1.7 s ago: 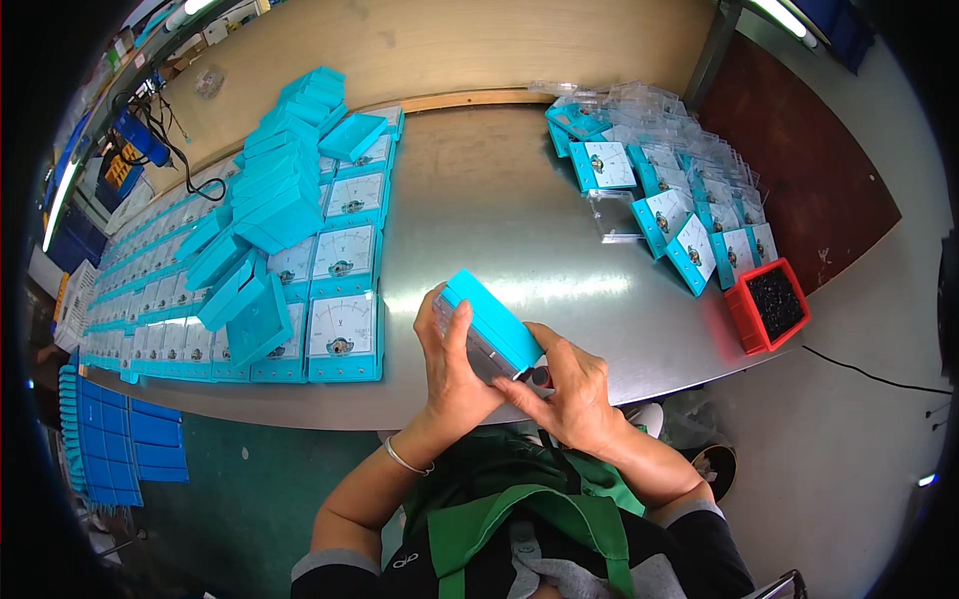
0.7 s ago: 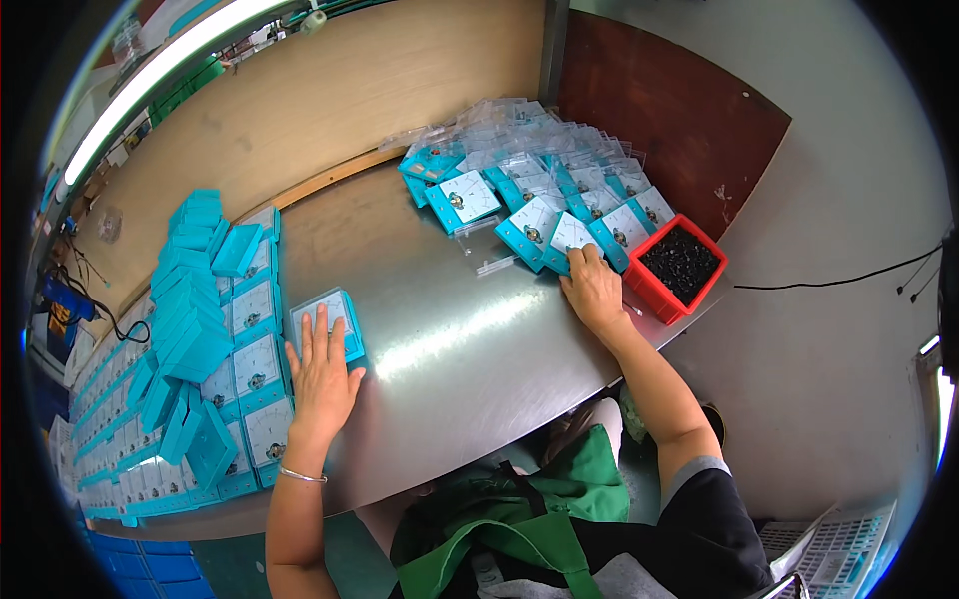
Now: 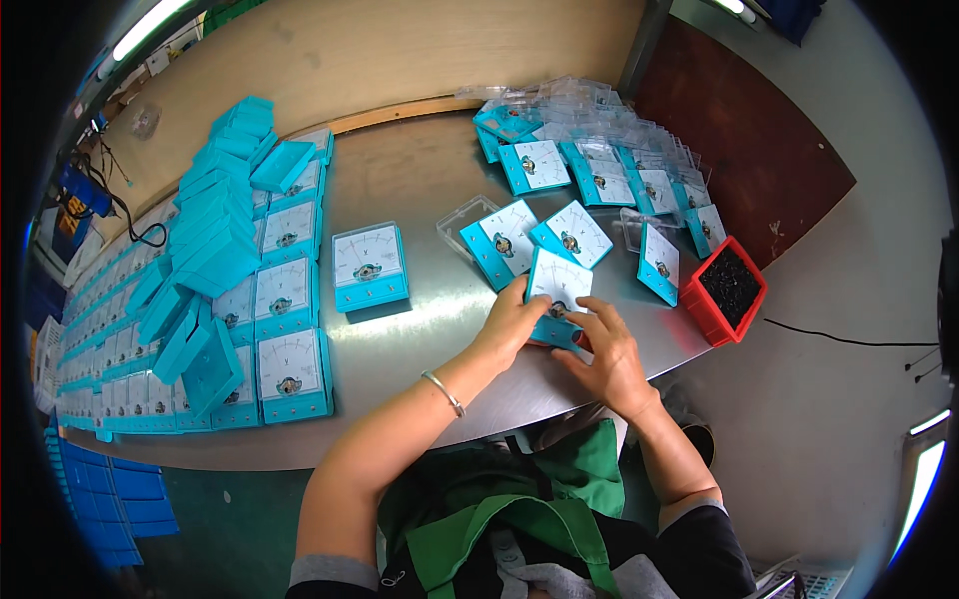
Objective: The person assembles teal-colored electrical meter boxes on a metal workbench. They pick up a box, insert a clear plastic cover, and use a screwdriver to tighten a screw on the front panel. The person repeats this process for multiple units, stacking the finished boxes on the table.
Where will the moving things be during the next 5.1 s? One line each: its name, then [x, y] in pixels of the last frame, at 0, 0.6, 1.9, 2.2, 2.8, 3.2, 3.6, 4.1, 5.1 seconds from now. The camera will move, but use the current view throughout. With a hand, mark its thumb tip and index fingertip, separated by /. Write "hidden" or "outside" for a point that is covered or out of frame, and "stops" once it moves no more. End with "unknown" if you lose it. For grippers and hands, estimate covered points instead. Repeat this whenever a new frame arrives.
teal voltmeter: [557, 295] [487, 370] [463, 393] [526, 443] [571, 423] [569, 430] [524, 437] [519, 440] [536, 441]
red-handled screwdriver: [569, 344] [552, 351] [517, 228] [481, 315] [648, 287] [724, 274] [543, 373] [545, 376] [548, 347]
clear plastic cover: [468, 226] [468, 226] [437, 208] [495, 356] [501, 361] [504, 354] [507, 358] stops
left hand: [551, 295]/[555, 286] [485, 384]/[487, 365] [472, 426]/[473, 392] [500, 464]/[509, 441] [541, 457]/[553, 420] [549, 459]/[564, 425] [508, 463]/[522, 427] [521, 465]/[530, 426] [517, 465]/[530, 427]
right hand: [575, 343]/[576, 325] [567, 338]/[566, 324] [477, 218]/[476, 222] [501, 325]/[486, 321] [714, 282]/[716, 276] [721, 280]/[717, 274] [539, 380]/[530, 370] [523, 384]/[519, 385] [522, 319]/[517, 307]

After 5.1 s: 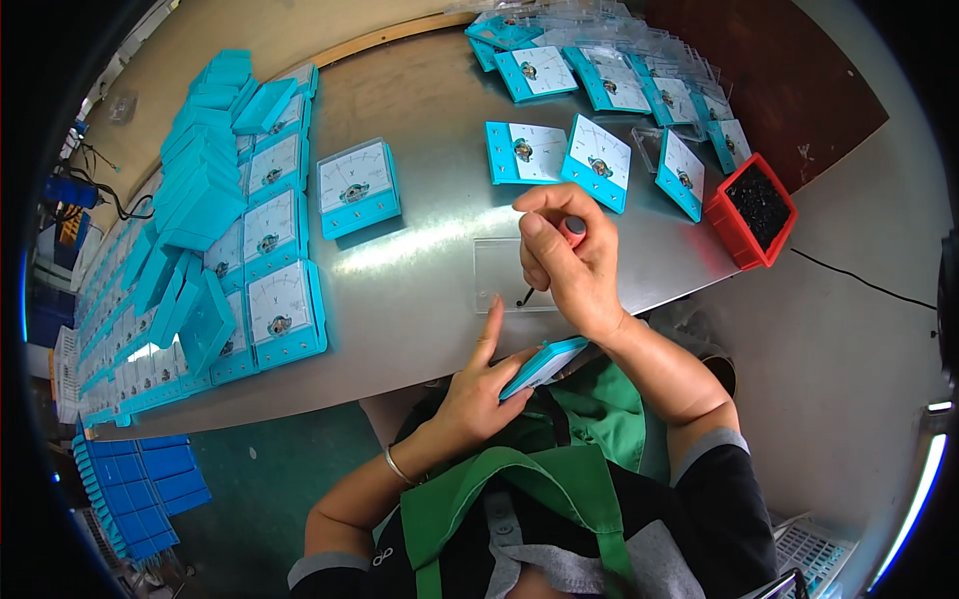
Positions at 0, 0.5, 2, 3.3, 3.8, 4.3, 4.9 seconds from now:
teal voltmeter: [544, 367] [515, 374] [466, 326] [286, 345] [183, 387] [212, 308] [332, 347]
red-handled screwdriver: [554, 255] [548, 282] [538, 318] [390, 359] [257, 289] [464, 223] [482, 264]
clear plastic cover: [514, 276] [504, 273] [469, 311] [283, 354] hidden hidden [297, 336]
teal plastic back shell: [207, 323] [207, 323] [207, 323] [207, 323] [217, 310] [365, 210] [440, 252]
left hand: [528, 395]/[541, 351] [508, 397]/[511, 351] [469, 353]/[475, 321] [344, 375]/[254, 323] [152, 393]/[164, 347] [188, 303]/[205, 274] [325, 372]/[326, 257]
right hand: [522, 222]/[517, 210] [520, 254]/[514, 250] [509, 339]/[498, 287] [363, 375]/[362, 343] [248, 327]/[242, 324] [416, 234]/[433, 228] [478, 287]/[442, 217]

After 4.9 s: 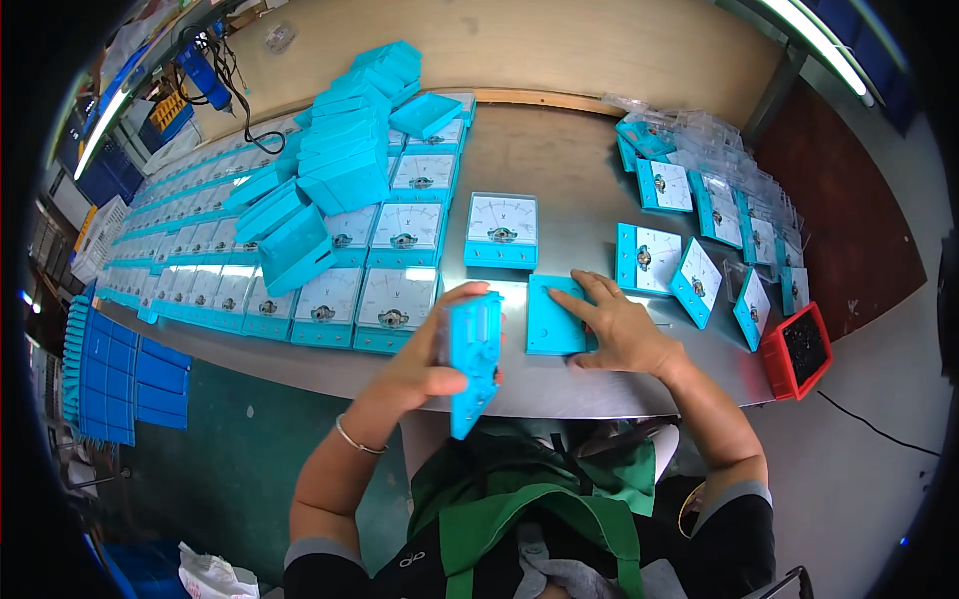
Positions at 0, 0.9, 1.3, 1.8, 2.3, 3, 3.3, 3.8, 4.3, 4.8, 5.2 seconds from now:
teal voltmeter: [474, 359] [529, 368] [549, 354] [514, 362] [490, 237] stops
teal voltmeter: [695, 282] [695, 282] [695, 282] [695, 282] [700, 273] [570, 364] [573, 369] [593, 392] [579, 362] [596, 399] [604, 434]
red-handled screwdriver: [601, 336] [603, 387] [597, 382] [572, 359] [596, 356] [646, 348] [637, 351] [647, 363] [694, 315] [725, 279] [644, 307]
clear plastic cover: [447, 338] [511, 353] [531, 348] [520, 351] [491, 226] stops
clear plastic cover: [734, 279] [734, 279] [734, 279] [734, 279] [734, 279] [734, 279] [734, 279] [734, 279] [729, 281] [663, 307] [606, 324]
teal plastic back shell: [559, 314] [569, 357] [570, 346] hidden hidden hidden hidden hidden hidden hidden hidden
left hand: [459, 378]/[474, 282] [545, 390]/[516, 301] [565, 406]/[534, 301] [510, 418]/[531, 379] [503, 297]/[519, 241] [562, 375]/[568, 365] [565, 381]/[572, 372] [579, 406]/[583, 391] [567, 385]/[568, 366] [572, 427]/[585, 403] [571, 453]/[591, 435]
right hand: [576, 354]/[570, 287] [583, 386]/[567, 332] [564, 417]/[572, 331] [561, 340]/[565, 347] [689, 310]/[698, 297] [668, 328]/[647, 318] [657, 337]/[639, 325] [660, 348]/[640, 344] [709, 264]/[709, 260] [697, 293]/[685, 290] [647, 306]/[644, 298]

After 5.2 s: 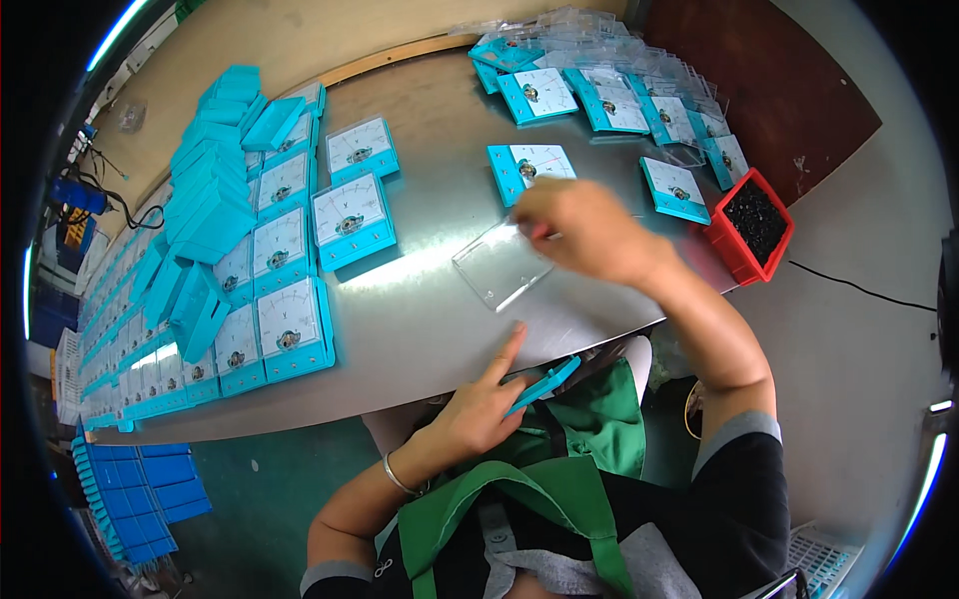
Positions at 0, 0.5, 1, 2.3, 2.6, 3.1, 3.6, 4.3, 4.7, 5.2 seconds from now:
teal voltmeter: [542, 385] [517, 370] [505, 399] [501, 393] [502, 394] [506, 391] [502, 393] [440, 347] [445, 352] [432, 356]
red-handled screwdriver: [542, 231] [742, 217] [729, 213] [534, 293] [513, 294] [540, 296] [533, 306] [575, 295] [514, 325] [505, 329]
clear plastic cover: [503, 264] [503, 282] [489, 303] [496, 314] [489, 313] [498, 312] [501, 314] [508, 282] [445, 326] [448, 332]
left hand: [519, 412]/[535, 386] [499, 403]/[516, 350] [490, 425]/[502, 395] [486, 425]/[501, 396] [488, 424]/[498, 397] [490, 421]/[498, 397] [489, 427]/[499, 398] [456, 367]/[456, 339] [397, 337]/[447, 327] [391, 340]/[445, 334]
right hand: [545, 229]/[539, 221] [739, 225]/[744, 221] [709, 215]/[708, 211] [517, 337]/[504, 326] [495, 325]/[476, 291] [518, 266]/[505, 256] [509, 290]/[509, 286] [550, 333]/[535, 261] [495, 377]/[468, 311] [488, 377]/[461, 316]

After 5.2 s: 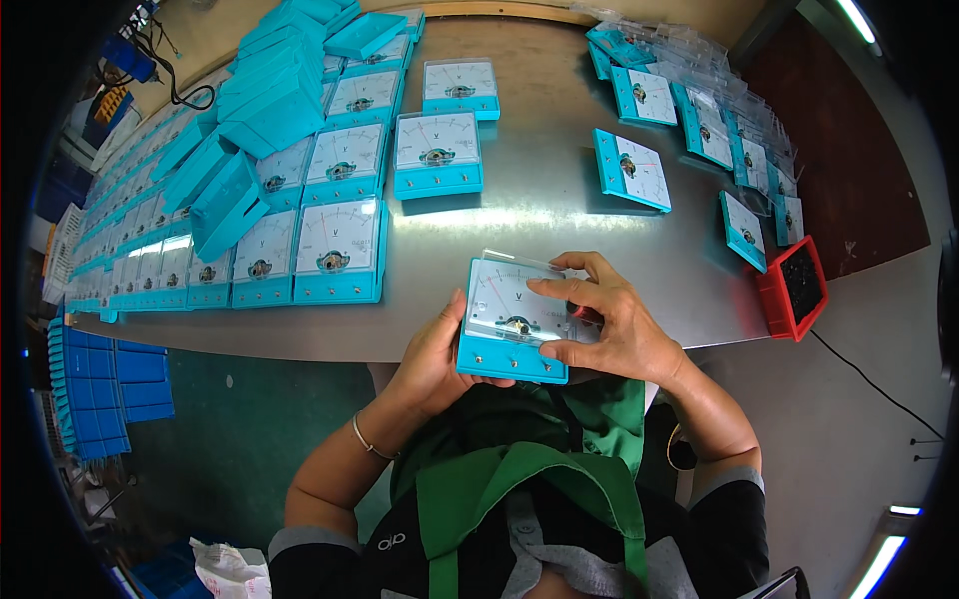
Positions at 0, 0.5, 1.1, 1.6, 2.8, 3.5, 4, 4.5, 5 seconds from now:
teal voltmeter: [515, 320] [527, 323] [546, 324] [554, 334] [399, 288] [393, 372] [462, 335] [477, 314] [507, 303]
red-handled screwdriver: [580, 311] [584, 326] [606, 355] hidden [497, 334] [505, 191] [620, 293] [594, 307] [559, 325]
clear plastic cover: [521, 299] [534, 306] [553, 307] [560, 316] [374, 302] [359, 373] [439, 323] [449, 300] [483, 296]
teal plastic back shell: [229, 207] [229, 207] [229, 207] [229, 207] [229, 207] [376, 196] [550, 253] [527, 291] [524, 290]
left hand: [451, 291]/[505, 299] [477, 301]/[521, 303] [529, 348]/[537, 305] [531, 353]/[546, 321] [436, 343]/[349, 242] [387, 414]/[382, 285] [467, 362]/[462, 259] [492, 338]/[459, 236] [537, 359]/[485, 231]
right hand: [549, 355]/[538, 286] [553, 362]/[542, 299] [598, 329]/[576, 347] [550, 370]/[546, 358] [449, 356]/[464, 326] [443, 210]/[450, 185] [557, 310]/[569, 232] [550, 327]/[529, 252] [528, 365]/[523, 262]

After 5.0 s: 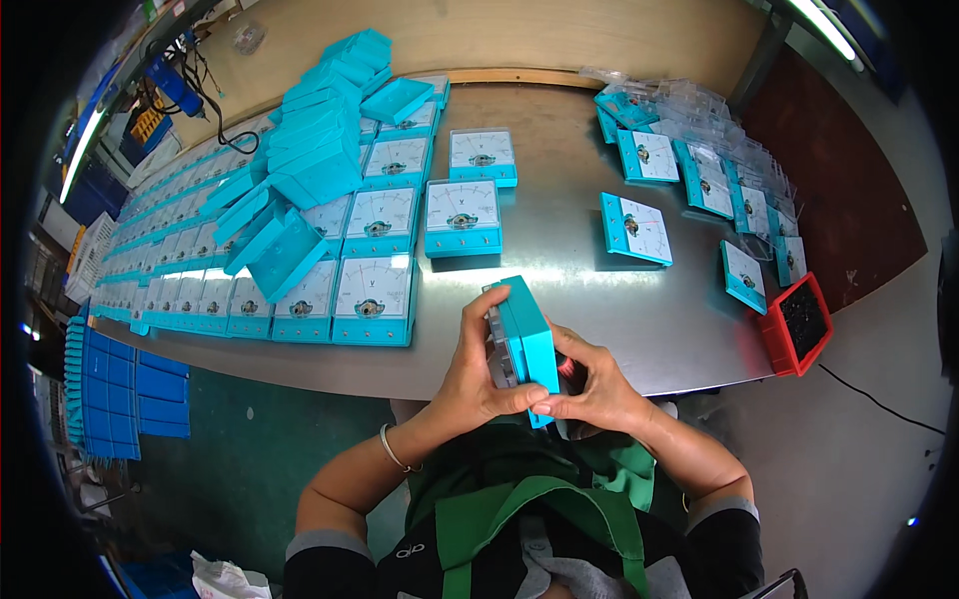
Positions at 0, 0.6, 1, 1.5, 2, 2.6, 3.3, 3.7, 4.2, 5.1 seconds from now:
teal voltmeter: [482, 157] [482, 157] [486, 135] [468, 90] [475, 83] stops
teal voltmeter: [463, 217] [463, 217] [463, 217] [464, 118] stops
teal voltmeter: [520, 349] [483, 333] [470, 261] [475, 176] [456, 161] stops
teal voltmeter: [635, 229] [635, 229] [635, 229] [635, 229] [631, 228] [539, 302] [549, 338] [565, 350] [552, 302] [541, 302]
red-handled screwdriver: [566, 368] [544, 292] [579, 277] [620, 258] [658, 242] [614, 313] [624, 324] [634, 332] [665, 207] [675, 280]
clear plastic cover: [462, 205] [462, 205] [462, 205] [464, 112] stops
clear plastic cover: [499, 341] [488, 323] [471, 248] [475, 163] [457, 152] stops
left hand: [545, 397]/[503, 287] [493, 405]/[508, 345] [473, 310]/[501, 257] [474, 214]/[495, 167] [493, 209]/[507, 156] [529, 311]/[533, 295] [548, 348]/[554, 336] [566, 364]/[570, 350] [555, 324]/[555, 302] [545, 324]/[543, 304]
right hand: [538, 404]/[535, 314] [522, 302]/[522, 276] [486, 161]/[496, 138] [470, 107]/[488, 87] [633, 241]/[636, 215] [609, 322]/[603, 293] [632, 315]/[624, 302] [645, 313]/[631, 308] [662, 186]/[656, 172] [649, 274]/[619, 230]

